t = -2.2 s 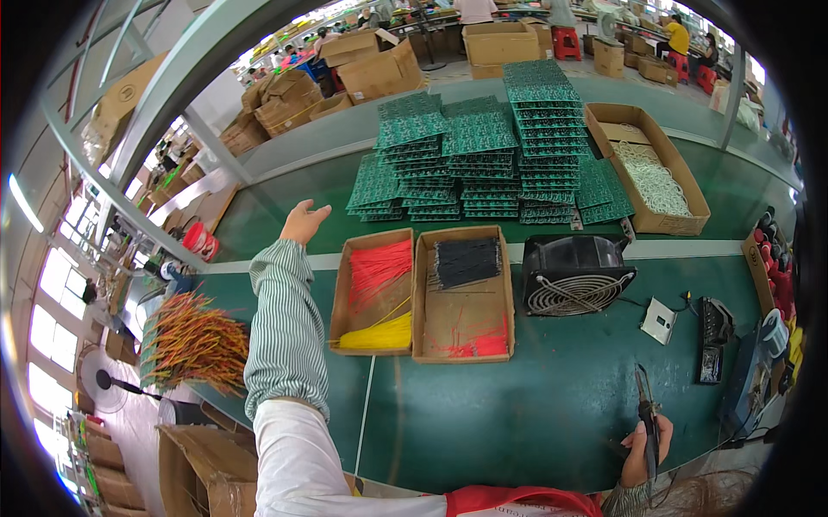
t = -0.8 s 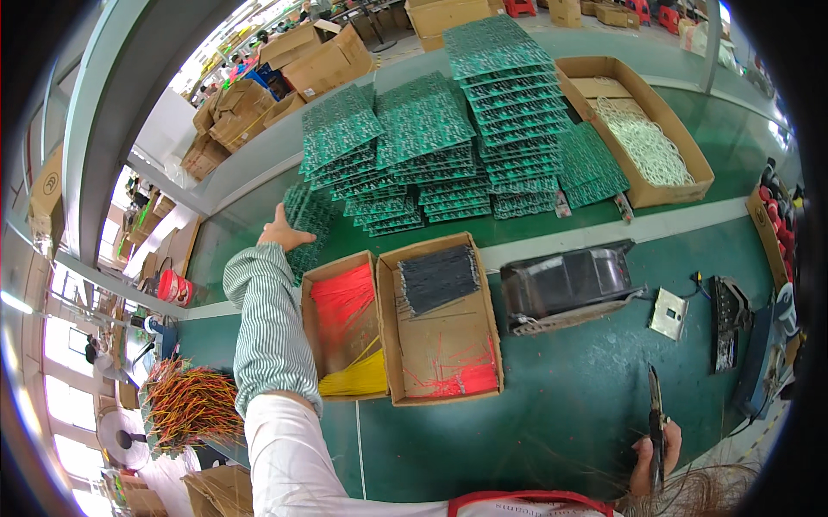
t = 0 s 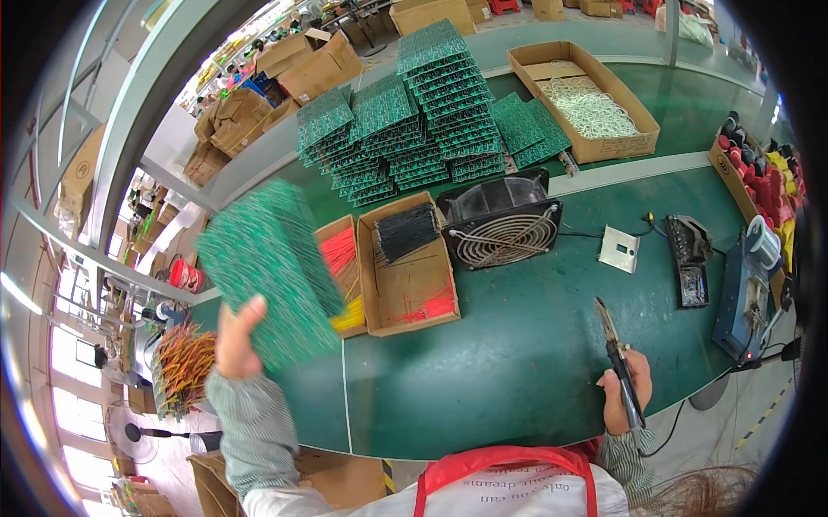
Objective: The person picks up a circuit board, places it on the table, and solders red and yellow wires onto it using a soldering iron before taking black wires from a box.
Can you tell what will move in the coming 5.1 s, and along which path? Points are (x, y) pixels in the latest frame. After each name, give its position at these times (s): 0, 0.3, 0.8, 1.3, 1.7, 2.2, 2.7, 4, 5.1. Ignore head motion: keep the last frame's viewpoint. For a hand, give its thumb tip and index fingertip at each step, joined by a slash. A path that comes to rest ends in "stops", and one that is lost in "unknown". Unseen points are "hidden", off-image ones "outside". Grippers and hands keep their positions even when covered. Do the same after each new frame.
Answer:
stack of green circuit boards: (272, 271) (480, 373) (525, 371) (527, 370) (533, 375) stops
soldering iron: (620, 366) (622, 366) (623, 369) (599, 363) (599, 367) (604, 354) (603, 347) (608, 350) (632, 361)
bunch of red wires: hidden hidden hidden hidden hidden hidden hidden (325, 252) (453, 335)
left hand: (261, 304)/(258, 272) (467, 385)/(478, 355) (512, 380)/(505, 351) (506, 395)/(485, 354) (522, 398)/(488, 336) (348, 295)/(343, 289) (338, 312)/(344, 309) (328, 264)/(328, 260) (464, 337)/(460, 330)
right hand: (608, 375)/(622, 357) (607, 373)/(621, 354) (609, 367)/(623, 352) (580, 364)/(592, 342) (583, 362)/(595, 339) (593, 357)/(603, 335) (595, 355)/(607, 334) (597, 352)/(604, 332) (607, 367)/(617, 349)

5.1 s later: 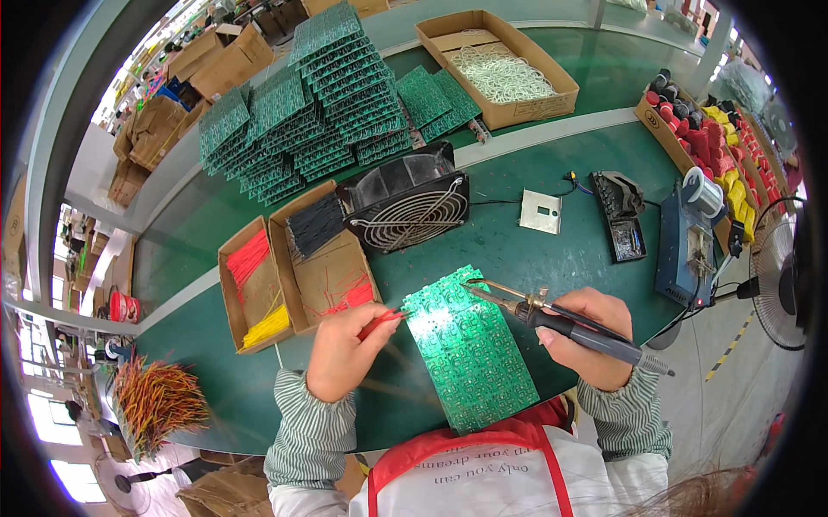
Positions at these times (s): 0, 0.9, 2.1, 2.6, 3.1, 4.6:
soldering iron: (569, 328) (534, 318) (561, 314) (549, 309) (559, 307) (587, 303)
bunch of red wires: (380, 323) (396, 316) (412, 309) (416, 308) (410, 310) (365, 271)
left hand: (391, 323)/(387, 317) (414, 321)/(403, 317) (424, 315)/(416, 308) (429, 314)/(419, 309) (418, 312)/(410, 308) (367, 271)/(364, 266)
right hand: (542, 338)/(551, 318) (499, 327)/(506, 312) (530, 322)/(537, 305) (520, 315)/(528, 301) (533, 315)/(539, 297) (558, 310)/(563, 293)

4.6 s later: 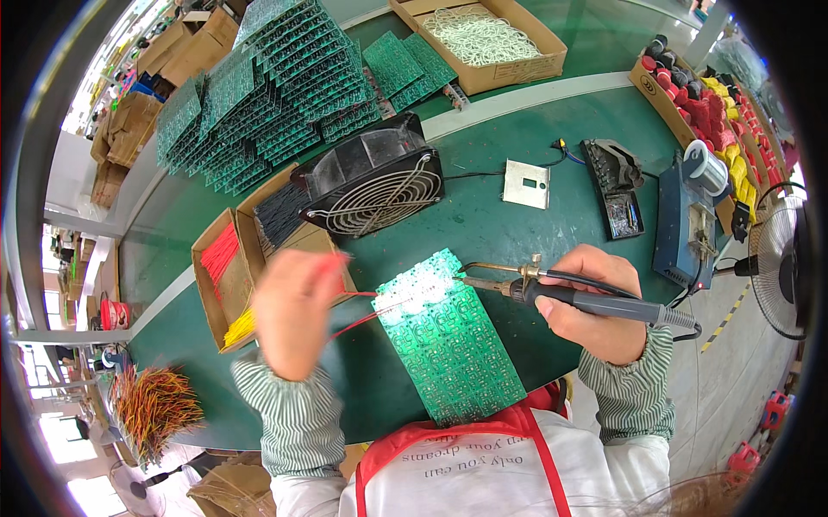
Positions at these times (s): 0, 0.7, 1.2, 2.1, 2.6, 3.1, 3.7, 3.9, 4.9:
soldering iron: (578, 299) (587, 292) (583, 290) (549, 352) (532, 348) (550, 346) (552, 339) (551, 336) (577, 331)
bunch of red wires: (329, 266) (437, 272) (440, 271) (381, 341) (380, 343) (287, 321) (407, 330) (407, 329) (431, 319)
left hand: (330, 266)/(327, 261) (446, 282)/(434, 276) (449, 281)/(438, 274) (393, 344)/(388, 338) (396, 346)/(383, 341) (309, 325)/(303, 320) (420, 335)/(413, 328) (420, 334)/(413, 327) (439, 325)/(431, 319)
right hand: (545, 307)/(551, 286) (554, 298)/(562, 281) (549, 295)/(557, 279) (510, 358)/(520, 341) (493, 356)/(502, 339) (517, 351)/(528, 334) (518, 346)/(529, 329) (519, 345)/(527, 328) (547, 337)/(554, 320)

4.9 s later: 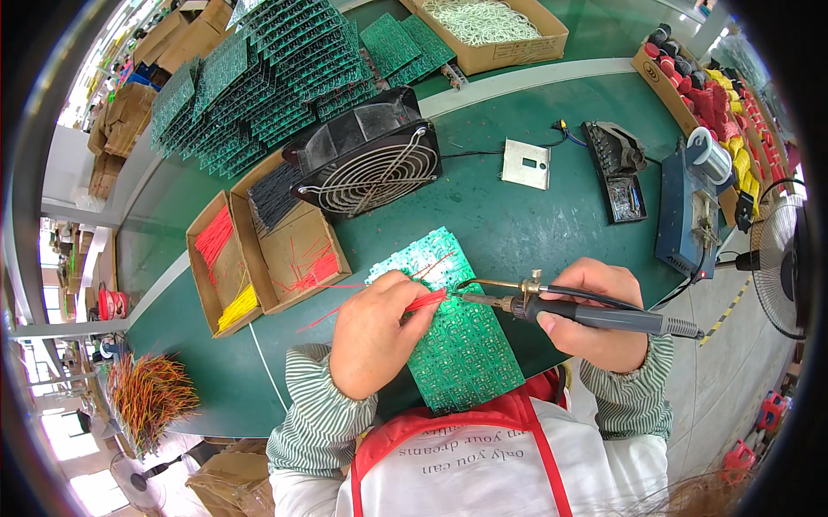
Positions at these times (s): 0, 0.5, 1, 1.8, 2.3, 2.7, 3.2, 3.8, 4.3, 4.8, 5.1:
soldering iron: (577, 313) (578, 309) (582, 308) (599, 307) (596, 301) (603, 316) (548, 367) (541, 361) (564, 361) (563, 353) (572, 350)
bunch of red wires: (424, 300) (425, 299) (423, 297) (445, 292) (448, 288) (418, 287) (386, 351) (392, 351) (367, 346) (415, 341) (413, 340)
left hand: (433, 307)/(425, 300) (432, 308)/(425, 298) (431, 306)/(426, 300) (450, 298)/(442, 290) (457, 293)/(447, 287) (419, 290)/(413, 283) (401, 355)/(393, 351) (408, 354)/(400, 351) (372, 344)/(363, 342) (428, 346)/(419, 339) (427, 348)/(418, 341)
right hand: (546, 319)/(553, 301) (546, 318)/(556, 300) (549, 314)/(559, 296) (571, 314)/(578, 294) (566, 306)/(574, 288) (573, 322)/(583, 302) (515, 376)/(527, 356) (508, 368)/(521, 349) (531, 367)/(544, 350) (530, 361)/(543, 343) (538, 357)/(551, 338)

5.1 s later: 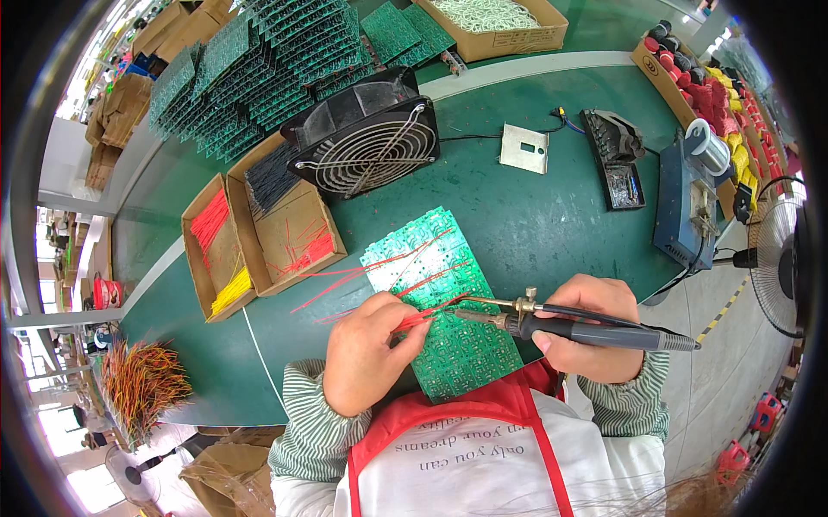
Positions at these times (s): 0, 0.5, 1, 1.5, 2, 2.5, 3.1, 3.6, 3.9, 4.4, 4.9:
soldering iron: (573, 330) (591, 327) (593, 331) (602, 334) (590, 325) (598, 325) (611, 317) (614, 317) (609, 344) (556, 377) (559, 372)
bunch of red wires: (410, 321) (209, 361) (233, 360) (427, 322) (430, 311) (427, 315) (458, 299) (457, 301) (341, 315) (400, 361) (403, 361)
left hand: (424, 328)/(415, 321) (237, 353)/(236, 348) (264, 340)/(264, 336) (434, 324)/(430, 315) (443, 316)/(438, 310) (432, 314)/(425, 309) (469, 305)/(460, 299) (467, 306)/(458, 301) (360, 310)/(357, 304) (415, 365)/(407, 358) (416, 366)/(407, 360)
right hand: (538, 337)/(552, 318) (559, 332)/(570, 313) (565, 337)/(576, 319) (571, 341)/(584, 322) (556, 331)/(568, 314) (567, 329)/(579, 312) (584, 324)/(593, 306) (587, 324)/(597, 306) (579, 350)/(593, 332) (523, 384)/(534, 368) (526, 377)/(539, 360)

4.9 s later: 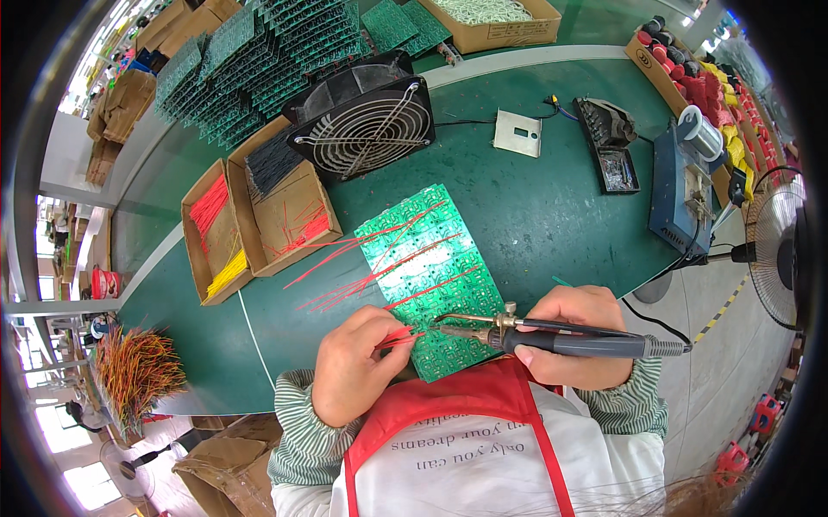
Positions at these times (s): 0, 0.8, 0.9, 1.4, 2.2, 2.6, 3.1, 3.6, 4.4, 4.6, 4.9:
soldering iron: (556, 343) (574, 337) (574, 335) (573, 336) (597, 335) (603, 331) (599, 326) (619, 326) (624, 322) (622, 332) (581, 373)
bunch of red wires: (396, 337) (421, 328) (422, 327) (418, 328) (292, 295) (440, 320) (440, 321) (414, 299) (463, 309) (416, 296) (404, 366)
left hand: (409, 343)/(400, 336) (432, 332)/(424, 326) (431, 334)/(423, 327) (429, 332)/(423, 328) (349, 315)/(343, 307) (447, 324)/(441, 317) (445, 326)/(439, 321) (413, 305)/(409, 301) (472, 310)/(465, 307) (412, 299)/(412, 291) (404, 364)/(402, 359)
right hand: (522, 348)/(535, 329) (543, 345)/(556, 327) (541, 342)/(554, 326) (541, 343)/(554, 326) (563, 339)/(577, 323) (571, 337)/(583, 320) (567, 333)/(580, 316) (588, 331)/(601, 314) (594, 328)/(607, 308) (593, 339)/(607, 319) (550, 378)/(563, 362)

